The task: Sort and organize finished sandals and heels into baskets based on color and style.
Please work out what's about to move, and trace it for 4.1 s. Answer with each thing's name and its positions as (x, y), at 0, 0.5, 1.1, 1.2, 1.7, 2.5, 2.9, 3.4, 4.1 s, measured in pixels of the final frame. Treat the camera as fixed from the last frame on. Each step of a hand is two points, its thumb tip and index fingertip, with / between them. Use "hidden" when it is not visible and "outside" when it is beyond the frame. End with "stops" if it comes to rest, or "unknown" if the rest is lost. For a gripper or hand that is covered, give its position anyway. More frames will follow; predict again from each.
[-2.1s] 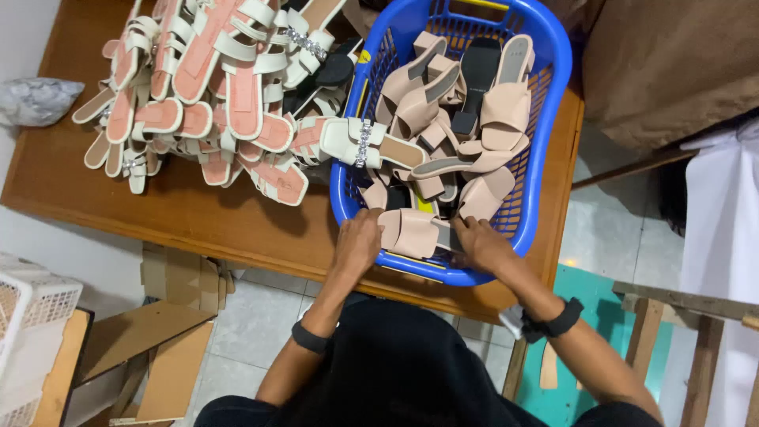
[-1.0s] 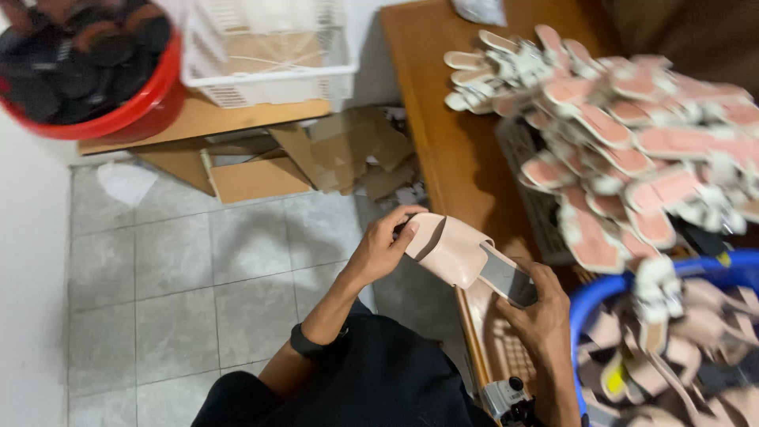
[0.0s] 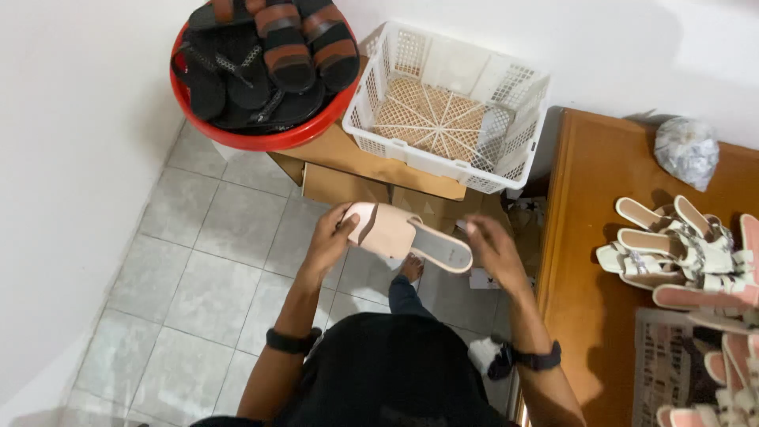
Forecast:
beige block-heel sandal: (403, 237) (412, 191) (417, 158) (415, 141) (395, 97) (386, 107) (388, 109) (390, 109) (396, 110)
left hand: (356, 216)/(360, 206) (375, 166)/(377, 160) (381, 130)/(384, 128) (384, 115)/(387, 112) (368, 122)/(365, 119) (369, 134)/(360, 129) (362, 138)/(356, 133) (362, 139)/(352, 130) (365, 140)/(359, 127)
right hand: (463, 237)/(466, 219) (474, 186)/(467, 173) (461, 181)/(470, 129) (446, 166)/(452, 117) (418, 115)/(425, 91) (407, 115)/(405, 92) (410, 119)/(412, 97) (411, 115)/(429, 103) (417, 137)/(429, 117)

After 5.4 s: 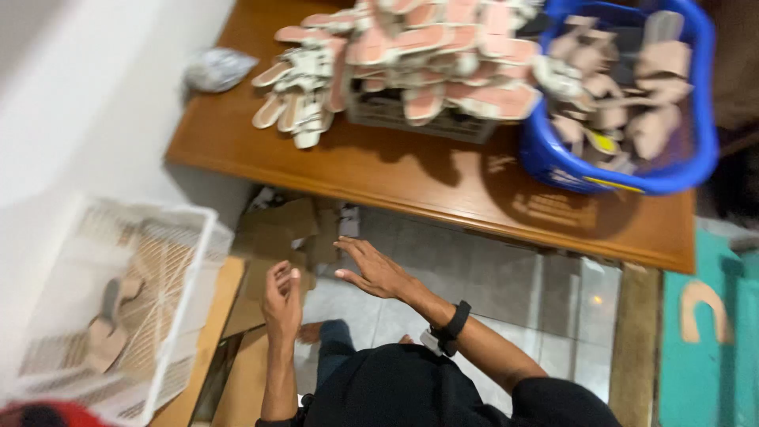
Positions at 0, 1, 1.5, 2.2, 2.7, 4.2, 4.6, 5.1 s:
beige block-heel sandal: (650, 133) (650, 133) (650, 133) (650, 133) (630, 107) (477, 350) outside (262, 382)
left hand: (294, 272)/(285, 263) (530, 156)/(522, 142) (580, 112)/(572, 104) (627, 113)/(645, 82) (625, 104)/(630, 90) outside outside outside
right hand: (338, 276)/(337, 244) (577, 182)/(594, 164) (631, 124)/(653, 106) (687, 99)/(696, 78) (687, 101)/(692, 81) (503, 291)/(485, 272) (439, 371)/(416, 343) (301, 339)/(271, 316)

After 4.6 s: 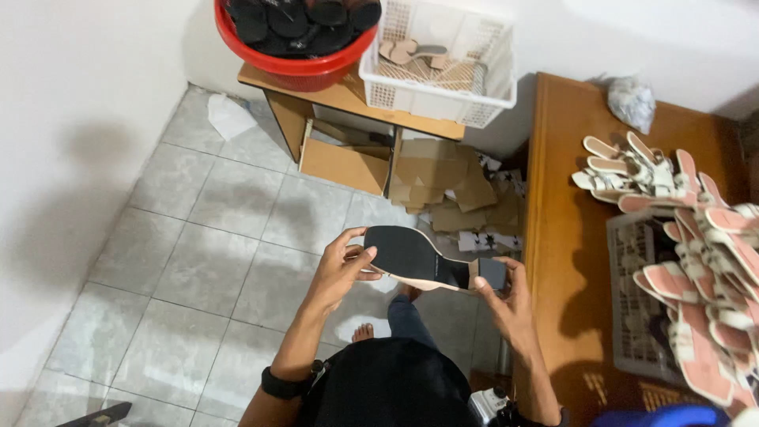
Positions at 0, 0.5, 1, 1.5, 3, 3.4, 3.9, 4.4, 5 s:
beige block-heel sandal: (429, 261) (433, 164) (461, 46) outside (392, 82) (393, 86) (405, 80) stops
left hand: (374, 249)/(372, 232) (394, 136)/(389, 123) (428, 18)/outside outside (376, 67)/(371, 78) (380, 57)/(369, 62) (396, 34)/(385, 43) outside/(414, 0) (452, 32)/(462, 38)
right hand: (481, 279)/(493, 262) (479, 171)/(491, 147) (504, 45)/(518, 19) outside (423, 68)/(425, 52) (419, 76)/(421, 58) (424, 45)/(428, 36) outside (505, 70)/(521, 62)

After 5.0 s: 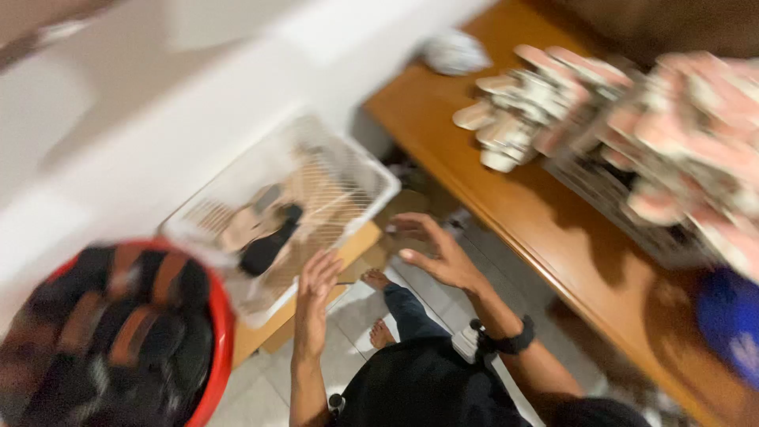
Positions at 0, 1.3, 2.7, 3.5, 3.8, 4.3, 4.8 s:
left hand: (321, 284)/(323, 251) outside outside outside outside outside outside
right hand: (404, 251)/(401, 216) outside outside outside outside outside outside

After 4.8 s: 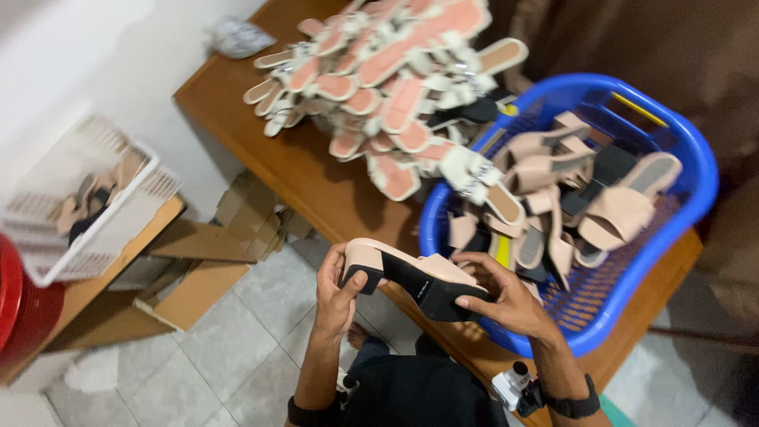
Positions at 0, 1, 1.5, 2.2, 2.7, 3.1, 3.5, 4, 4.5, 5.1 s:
beige block-heel sandal: (414, 280) (142, 321) (73, 249) (20, 217) (21, 202) (69, 224) (100, 235) (108, 229) stops
left hand: (362, 273)/(363, 248) (12, 368)/(33, 357) outside outside outside outside outside/(13, 248) outside/(20, 247) outside outside
right hand: (457, 304)/(451, 261) (154, 307)/(148, 286) (74, 243)/(63, 201) (2, 209)/outside (5, 201)/outside (69, 218)/(48, 199) (104, 235)/(86, 214) (84, 232)/(81, 215) outside outside/(8, 160)

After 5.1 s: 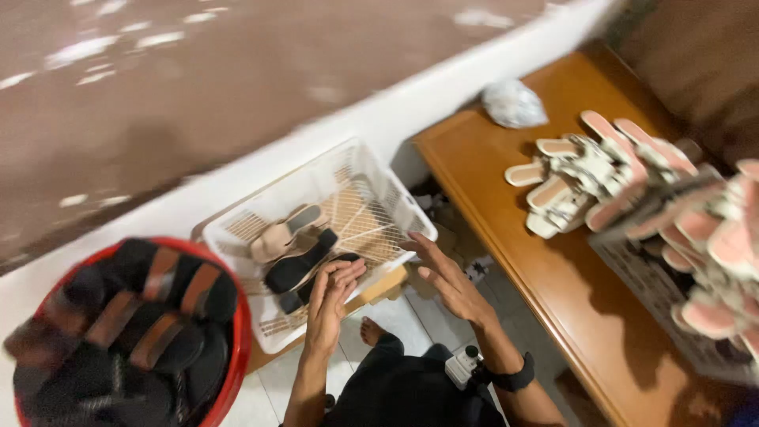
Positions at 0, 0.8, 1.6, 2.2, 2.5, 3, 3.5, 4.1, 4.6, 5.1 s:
left hand: (340, 278)/(350, 266) (682, 411)/(688, 408) outside outside outside outside outside outside outside outside
right hand: (417, 268)/(412, 232) outside outside outside outside outside outside outside outside outside

